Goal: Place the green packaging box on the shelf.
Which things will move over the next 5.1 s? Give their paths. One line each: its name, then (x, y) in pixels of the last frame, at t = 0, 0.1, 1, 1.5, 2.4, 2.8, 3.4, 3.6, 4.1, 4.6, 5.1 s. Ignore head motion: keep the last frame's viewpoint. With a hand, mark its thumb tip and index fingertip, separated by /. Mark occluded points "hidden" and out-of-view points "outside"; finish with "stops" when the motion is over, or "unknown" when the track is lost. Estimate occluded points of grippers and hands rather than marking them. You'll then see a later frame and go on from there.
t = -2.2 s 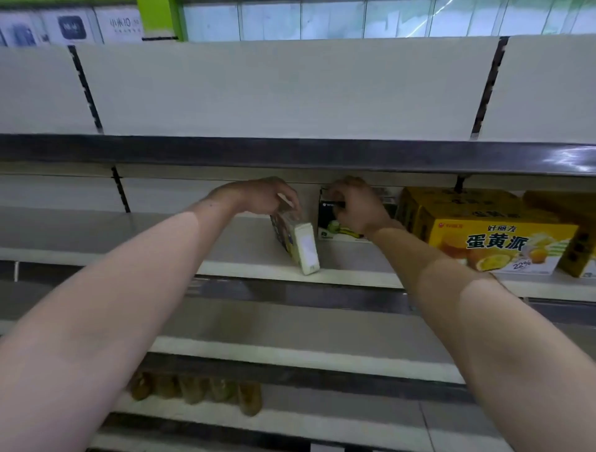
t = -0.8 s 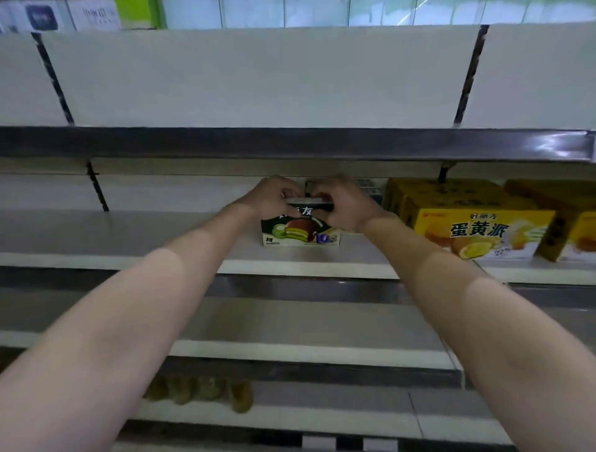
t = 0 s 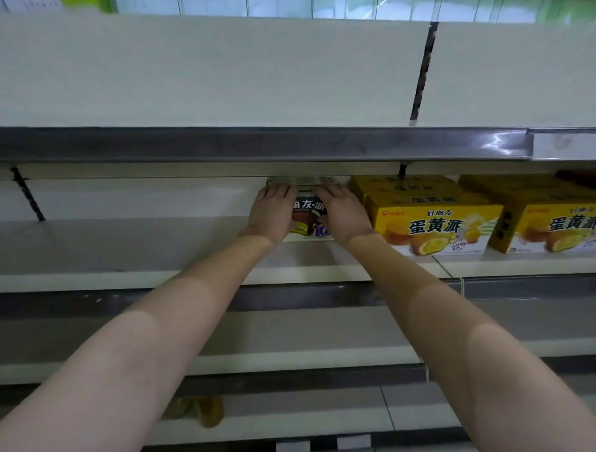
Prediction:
left hand: (296, 225)/(293, 188) (296, 225)/(293, 189) (328, 276)/(334, 267) outside unknown
right hand: (324, 218)/(315, 187) (322, 219)/(314, 188) (365, 288)/(359, 273) outside unknown

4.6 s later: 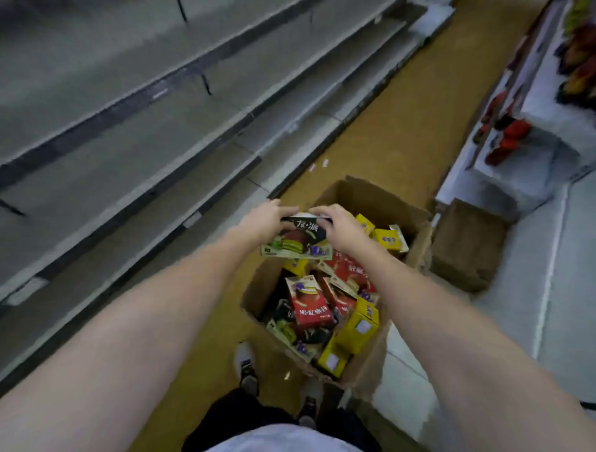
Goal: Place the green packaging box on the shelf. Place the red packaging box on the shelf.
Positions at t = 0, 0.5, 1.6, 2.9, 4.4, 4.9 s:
dark green pie box: (298, 238) (139, 238) outside outside outside outside
left hand: (296, 225)/(298, 210) (90, 236)/(95, 217) outside outside outside outside
right hand: (321, 221)/(311, 214) (119, 221)/(107, 218) outside outside outside outside

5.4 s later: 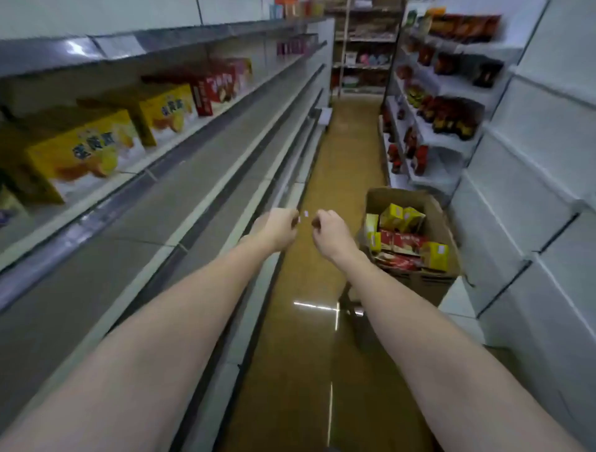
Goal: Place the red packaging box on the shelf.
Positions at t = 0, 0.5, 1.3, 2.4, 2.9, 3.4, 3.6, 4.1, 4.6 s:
red pie box: (395, 262) (395, 262) (395, 262) (394, 258) (394, 255) (392, 249) (389, 246) (388, 245) (388, 241)
red pie box: hidden (407, 259) (407, 259) (404, 255) (401, 255) (396, 248) stops
left hand: (294, 227)/(294, 229) (380, 247)/(382, 250) (395, 238)/(395, 239) (394, 260)/(387, 271) (393, 258)/(386, 268) (396, 249)/(387, 257) (395, 246)/(383, 258) (399, 256)/(384, 255) (400, 249)/(385, 252)
right hand: (317, 226)/(315, 224) (408, 261)/(405, 259) (416, 247)/(416, 246) (408, 254)/(404, 253) (411, 254)/(409, 256) (404, 247)/(405, 244) (405, 247)/(403, 251) (396, 250)/(404, 251) (395, 246)/(385, 237)

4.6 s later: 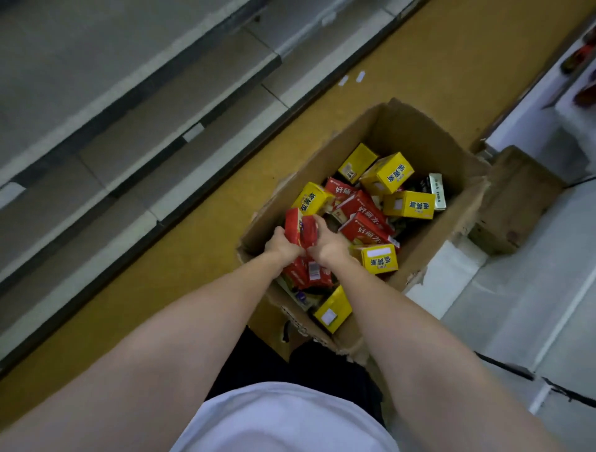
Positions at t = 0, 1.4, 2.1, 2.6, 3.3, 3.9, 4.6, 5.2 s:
red pie box: (293, 230) (136, 178) outside hidden hidden hidden hidden hidden
red pie box: (312, 241) (188, 178) outside hidden hidden hidden hidden hidden
left hand: (307, 250)/(290, 238) (128, 154)/(126, 146) outside unknown
right hand: (305, 241)/(314, 214) (172, 157)/(186, 145) outside unknown

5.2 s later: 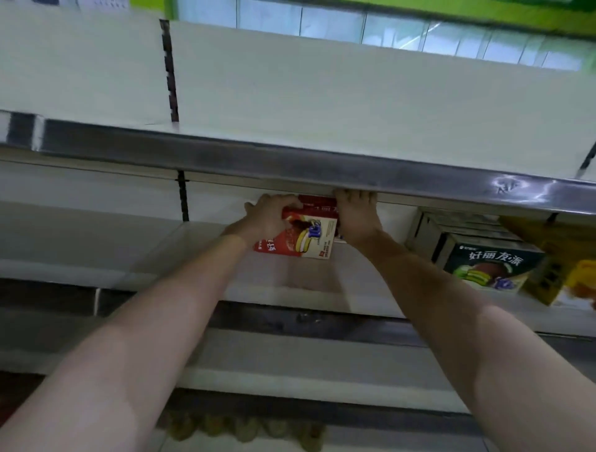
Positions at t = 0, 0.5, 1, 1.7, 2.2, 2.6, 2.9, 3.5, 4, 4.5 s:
red pie box: (298, 234) (255, 249) (252, 243) (273, 249) (318, 234) (333, 228) (332, 226) (314, 235) (269, 242) (332, 232)
red pie box: (326, 209) (336, 220) (336, 220) (331, 219) (345, 210) (348, 204) (348, 204) (340, 214) (343, 207) (343, 207)
left hand: (294, 221)/(303, 207) (256, 213)/(277, 219) (265, 229)/(275, 212) (275, 218)/(296, 216) (317, 224)/(313, 210) (326, 234)/(326, 195) (322, 237)/(325, 194) (294, 210)/(311, 208) (282, 234)/(286, 204) (323, 225)/(327, 206)
right hand: (332, 221)/(337, 191) (274, 240)/(280, 205) (283, 230)/(285, 204) (312, 222)/(318, 222) (358, 208)/(361, 219) (349, 235)/(365, 204) (351, 231)/(364, 202) (358, 200)/(356, 219) (304, 228)/(316, 229) (349, 228)/(362, 210)

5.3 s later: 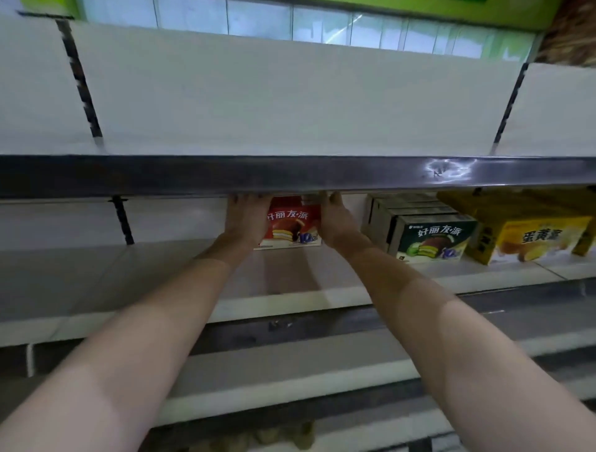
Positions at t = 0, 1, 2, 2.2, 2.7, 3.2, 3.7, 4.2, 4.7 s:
red pie box: (289, 226) (334, 256) hidden hidden hidden hidden hidden hidden hidden
left hand: (270, 226)/(271, 194) outside outside outside outside outside outside outside outside
right hand: (318, 217)/(320, 195) outside unknown

